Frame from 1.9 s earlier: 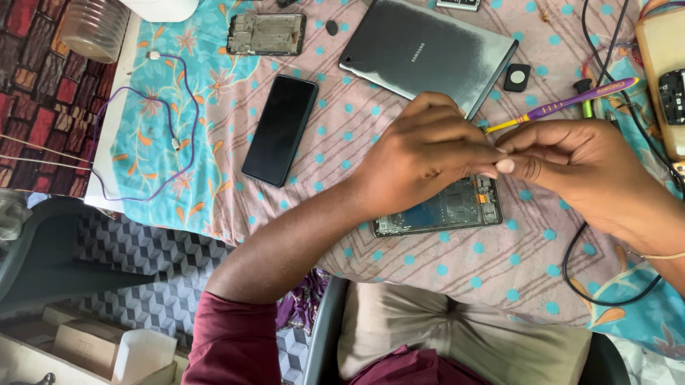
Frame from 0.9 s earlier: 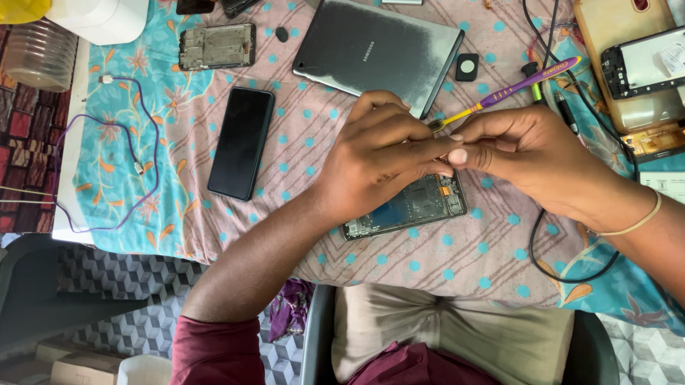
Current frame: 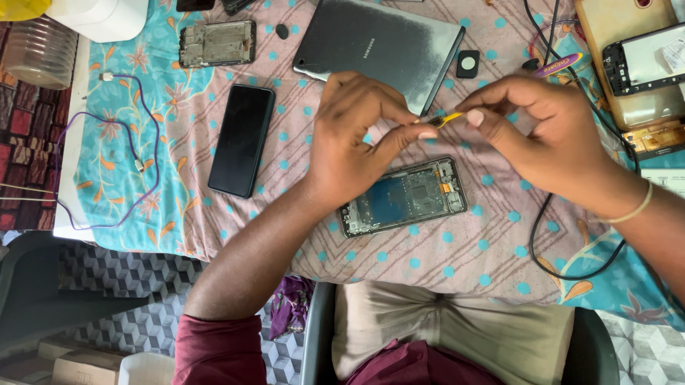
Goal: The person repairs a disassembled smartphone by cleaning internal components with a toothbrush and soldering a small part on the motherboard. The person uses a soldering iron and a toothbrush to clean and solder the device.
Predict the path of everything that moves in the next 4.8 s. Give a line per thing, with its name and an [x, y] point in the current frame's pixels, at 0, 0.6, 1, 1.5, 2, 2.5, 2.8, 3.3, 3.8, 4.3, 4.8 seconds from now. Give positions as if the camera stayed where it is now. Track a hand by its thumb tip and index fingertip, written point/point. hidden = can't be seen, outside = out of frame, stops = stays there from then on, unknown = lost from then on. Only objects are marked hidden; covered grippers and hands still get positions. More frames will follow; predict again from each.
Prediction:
yellow and purple toothbrush: [544, 72] [499, 100] [586, 7] [552, 52] [560, 79] outside [682, 3] [655, 9] stops
green and black screwdriver: [531, 66] [531, 66] [531, 66] [531, 66] [531, 66] [531, 66] [531, 66] [543, 129] [567, 86] [481, 110] [432, 122]
left hand: [430, 134]/[404, 126] [393, 84]/[387, 74] [381, 85]/[383, 76] [386, 86]/[386, 77] [383, 91]/[389, 77] [376, 100]/[381, 92] [374, 99]/[373, 99] [373, 100]/[374, 96] [370, 99]/[372, 97] [377, 99]/[381, 93] [389, 100]/[390, 91]
right hand: [471, 122]/[464, 108] [506, 111]/[502, 94] [574, 31]/[586, 15] [559, 53]/[567, 44] [550, 84]/[552, 63] outside [670, 7]/outside [531, 121]/[551, 104] [553, 65]/[541, 65] [482, 121]/[496, 85] [481, 133]/[466, 75]

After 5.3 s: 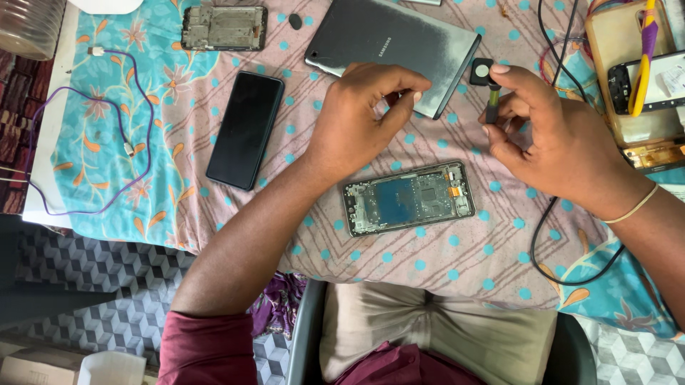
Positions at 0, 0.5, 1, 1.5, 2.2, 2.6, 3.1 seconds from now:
left hand: [415, 97]/[423, 86] [379, 53]/[384, 35] [287, 3]/outside outside outside/[292, 10] [297, 12]/outside [299, 33]/outside
right hand: [490, 135]/[499, 70] [491, 136]/[502, 72] [491, 135]/[504, 67] [492, 136]/[505, 68] [495, 139]/[507, 68] [495, 140]/[509, 68] [491, 136]/[510, 60]

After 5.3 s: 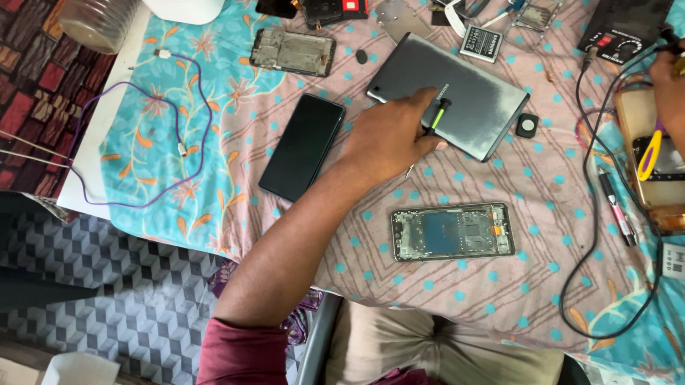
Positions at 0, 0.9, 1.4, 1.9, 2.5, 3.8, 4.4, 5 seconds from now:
thin copper wire: hidden hidden hidden hidden hidden hidden [517, 198] [544, 174]
left hand: [441, 145]/[431, 90] [385, 74]/[370, 54] [304, 22]/[303, 21] [438, 92]/[435, 88] [476, 155]/[476, 150] [506, 202]/[513, 188] [508, 206]/[506, 201] [495, 183]/[491, 181]

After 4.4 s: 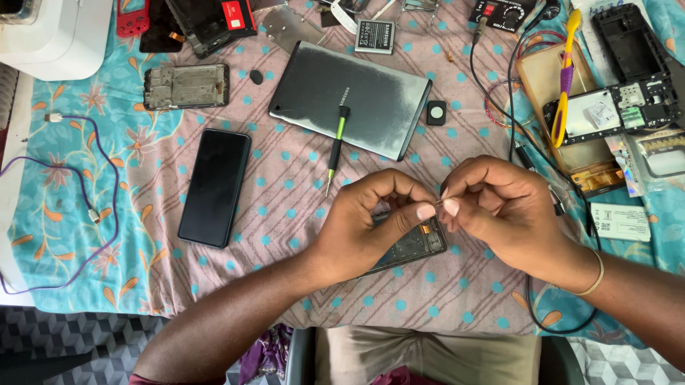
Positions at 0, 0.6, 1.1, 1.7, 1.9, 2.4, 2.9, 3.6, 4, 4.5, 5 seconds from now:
thin copper wire: [439, 202] [458, 173] [444, 165] [410, 170] [411, 176] [412, 181] [406, 188] [421, 181] [451, 158] [465, 160] [436, 180]
left hand: [428, 215]/[428, 207] [410, 193]/[409, 190] [380, 165]/[386, 165] [386, 169]/[383, 161] [394, 175]/[392, 167] [394, 178]/[393, 171] [386, 170]/[385, 163] [383, 167]/[380, 158] [375, 161]/[372, 153] [393, 186]/[400, 171] [426, 198]/[424, 170]
right hand: [451, 208]/[451, 200] [484, 173]/[480, 169] [493, 168]/[485, 170] [454, 195]/[444, 190] [448, 202]/[429, 187] [431, 216]/[426, 209] [424, 216]/[419, 209] [452, 178]/[446, 182] [481, 151]/[474, 157] [489, 151]/[477, 160] [457, 174]/[442, 176]

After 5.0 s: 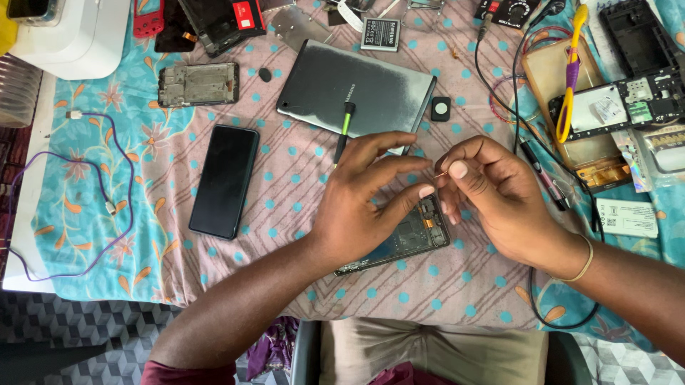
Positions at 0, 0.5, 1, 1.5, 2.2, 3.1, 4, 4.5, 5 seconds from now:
thin copper wire: [439, 175] [432, 178] [434, 183] [437, 176] [436, 154] hidden hidden [436, 181] [434, 162]
left hand: [428, 192]/[426, 165] [419, 186]/[416, 177] [420, 195]/[416, 190] [411, 187]/[410, 187] [396, 165]/[394, 157] [353, 126]/[353, 119] [410, 183]/[412, 175] [417, 202]/[421, 191] [398, 175]/[398, 181]
right hand: [460, 169]/[445, 171] [452, 185]/[448, 166] [444, 188]/[452, 175] [465, 167]/[467, 166] [481, 151]/[472, 154] [455, 161]/[456, 159] [445, 183]/[448, 160] [449, 187]/[454, 175] [467, 170]/[472, 164]

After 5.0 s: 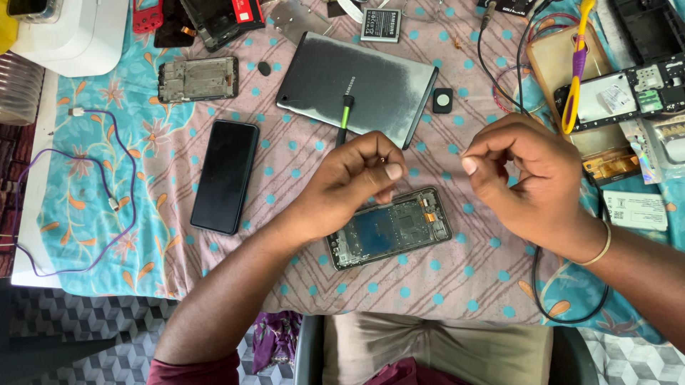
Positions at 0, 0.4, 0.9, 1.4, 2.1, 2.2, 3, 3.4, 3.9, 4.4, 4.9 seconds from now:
thin copper wire: [433, 156] [446, 174] [452, 160] hidden hidden hidden hidden hidden hidden hidden hidden
left hand: [397, 170]/[397, 176] [394, 158]/[366, 184] [354, 136]/[364, 153] [344, 138]/[366, 120] [349, 139]/[366, 119] [354, 136]/[358, 130] [418, 214]/[411, 205] [426, 204]/[426, 180] [430, 185]/[432, 172] [424, 174]/[423, 165] [391, 152]/[392, 141]
right hand: [468, 164]/[473, 157] [456, 181]/[460, 174] [460, 168]/[465, 166] [459, 169]/[463, 165] [450, 166]/[458, 166] [452, 164]/[462, 164] [428, 212]/[427, 183] [446, 195]/[442, 183] [438, 187]/[441, 176] [437, 182]/[438, 173] [585, 28]/[587, 13]

